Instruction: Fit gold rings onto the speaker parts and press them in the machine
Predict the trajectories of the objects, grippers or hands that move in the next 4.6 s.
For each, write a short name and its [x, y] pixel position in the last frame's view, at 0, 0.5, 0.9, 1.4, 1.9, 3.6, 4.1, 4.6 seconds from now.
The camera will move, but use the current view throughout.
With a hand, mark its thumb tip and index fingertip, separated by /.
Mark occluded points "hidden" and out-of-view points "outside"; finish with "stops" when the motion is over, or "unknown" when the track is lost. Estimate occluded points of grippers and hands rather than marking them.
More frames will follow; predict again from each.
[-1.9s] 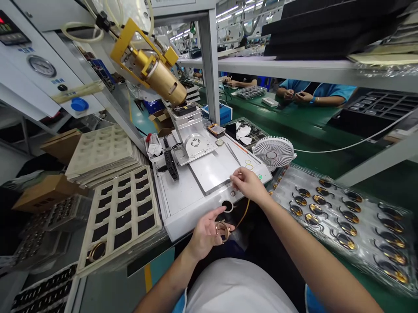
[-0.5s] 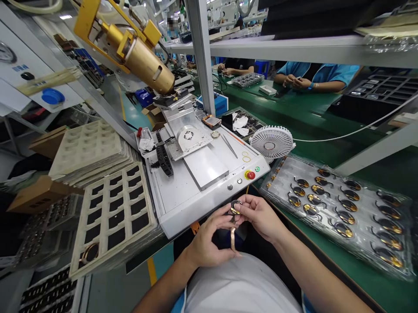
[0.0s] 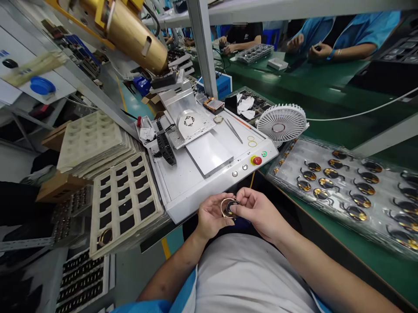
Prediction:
round black speaker part: [231, 208] [232, 210] [230, 210] [224, 202] [221, 205] hidden hidden hidden
gold ring: [104, 237] [104, 237] [104, 237] [104, 237] [104, 237] [104, 237] [103, 242] [94, 249]
left hand: [234, 225]/[225, 196] [237, 227]/[226, 199] [235, 226]/[224, 199] [229, 213]/[220, 194] [232, 216]/[215, 187] [234, 214]/[232, 207] [119, 251]/[107, 252] [99, 247]/[94, 258]
right hand: [228, 211]/[239, 205] [228, 210]/[236, 202] [225, 209]/[236, 202] [218, 201]/[228, 204] [228, 156]/[237, 163] unknown

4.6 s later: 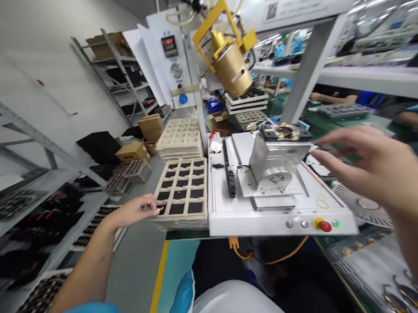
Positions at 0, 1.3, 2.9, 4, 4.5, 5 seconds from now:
gold ring: [286, 129] [352, 255] hidden hidden hidden [274, 262]
gold ring: [157, 209] [278, 134] [267, 118] stops
left hand: [164, 210]/[155, 215] [298, 146]/[293, 132] [295, 288]/[293, 260] unknown

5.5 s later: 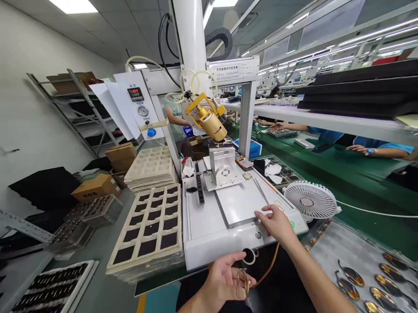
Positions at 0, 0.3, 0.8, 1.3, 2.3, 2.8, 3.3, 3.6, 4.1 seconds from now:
gold ring: [242, 281] [254, 285] [260, 290] [252, 281] [241, 266] [241, 267] [238, 255] [236, 259] [241, 256]
round black speaker part: [249, 256] [250, 244] [264, 249] [263, 248] [243, 264] [241, 267] [238, 254] [236, 259] [241, 256]
left hand: [242, 298]/[243, 254] outside/[246, 245] outside/[262, 260] outside/[251, 254] [244, 287]/[237, 250] [247, 294]/[240, 257] [238, 268]/[236, 246] [243, 278]/[234, 241] [247, 271]/[237, 236]
right hand: [255, 211]/[262, 211] [253, 244]/[250, 238] [262, 248]/[258, 250] [262, 246]/[259, 250] [241, 264]/[251, 261] [236, 264]/[250, 270] [242, 243]/[249, 253] [256, 207]/[265, 216] [240, 255]/[250, 267]

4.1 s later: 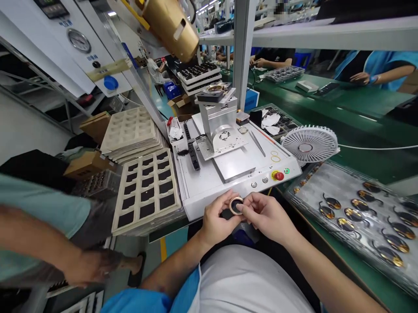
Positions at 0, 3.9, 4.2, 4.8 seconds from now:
left hand: [243, 216]/[233, 190] [164, 163]/[166, 163] [169, 159]/[163, 162] [193, 148]/[189, 151]
right hand: [236, 206]/[245, 213] [278, 223]/[272, 220] [275, 229]/[272, 228] [252, 110]/[249, 108]

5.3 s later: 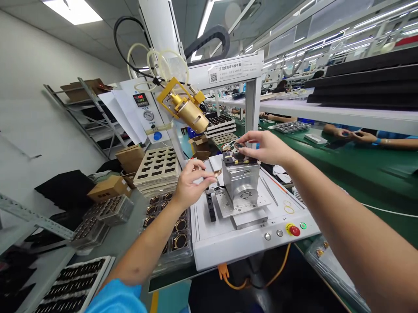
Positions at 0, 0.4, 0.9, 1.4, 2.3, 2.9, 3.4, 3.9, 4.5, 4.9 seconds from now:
gold ring: [240, 148] [288, 181] [315, 253] [302, 260] [279, 274] [275, 281] [285, 300] [260, 277] [270, 292] [272, 294]
round black speaker part: hidden hidden hidden hidden [379, 275] [371, 269] [292, 262] [269, 248] [263, 246] [277, 250]
gold ring: [217, 173] [238, 154] [243, 155] [255, 151] [255, 151] [255, 151] hidden hidden hidden hidden
left hand: [216, 179]/[215, 178] [237, 156]/[234, 160] [240, 172]/[243, 159] [244, 200]/[247, 174] [282, 282]/[276, 262] [284, 298]/[277, 272] outside/[286, 270] [262, 290]/[264, 253] outside/[262, 251] outside/[272, 265]
right hand: [239, 150]/[238, 146] [292, 189]/[287, 177] [315, 252]/[313, 241] [295, 253]/[298, 225] [307, 276]/[307, 259] [371, 274]/[357, 259] [295, 270]/[282, 254] [273, 229]/[274, 232] [258, 250]/[258, 239] [272, 251]/[270, 255]

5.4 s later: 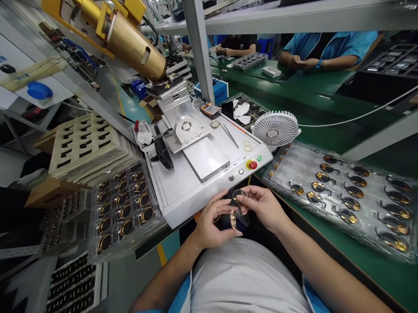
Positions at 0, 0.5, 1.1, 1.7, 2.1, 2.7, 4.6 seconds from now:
gold ring: [233, 221] [226, 214] [227, 215] [227, 216] [217, 200] [221, 203] hidden
round black speaker part: [238, 197] [232, 210] [229, 213] [228, 214] [216, 201] [219, 204] hidden
left hand: [238, 235]/[231, 202] [230, 230]/[223, 201] [231, 233]/[221, 204] [230, 231]/[220, 206] [221, 210]/[215, 192] [229, 215]/[215, 187] [142, 172]/[140, 174]
right hand: [236, 197]/[237, 198] [227, 214]/[238, 209] [227, 217]/[236, 208] [220, 217]/[232, 218] [220, 167]/[229, 170] [221, 202]/[232, 206] [216, 117]/[219, 115]

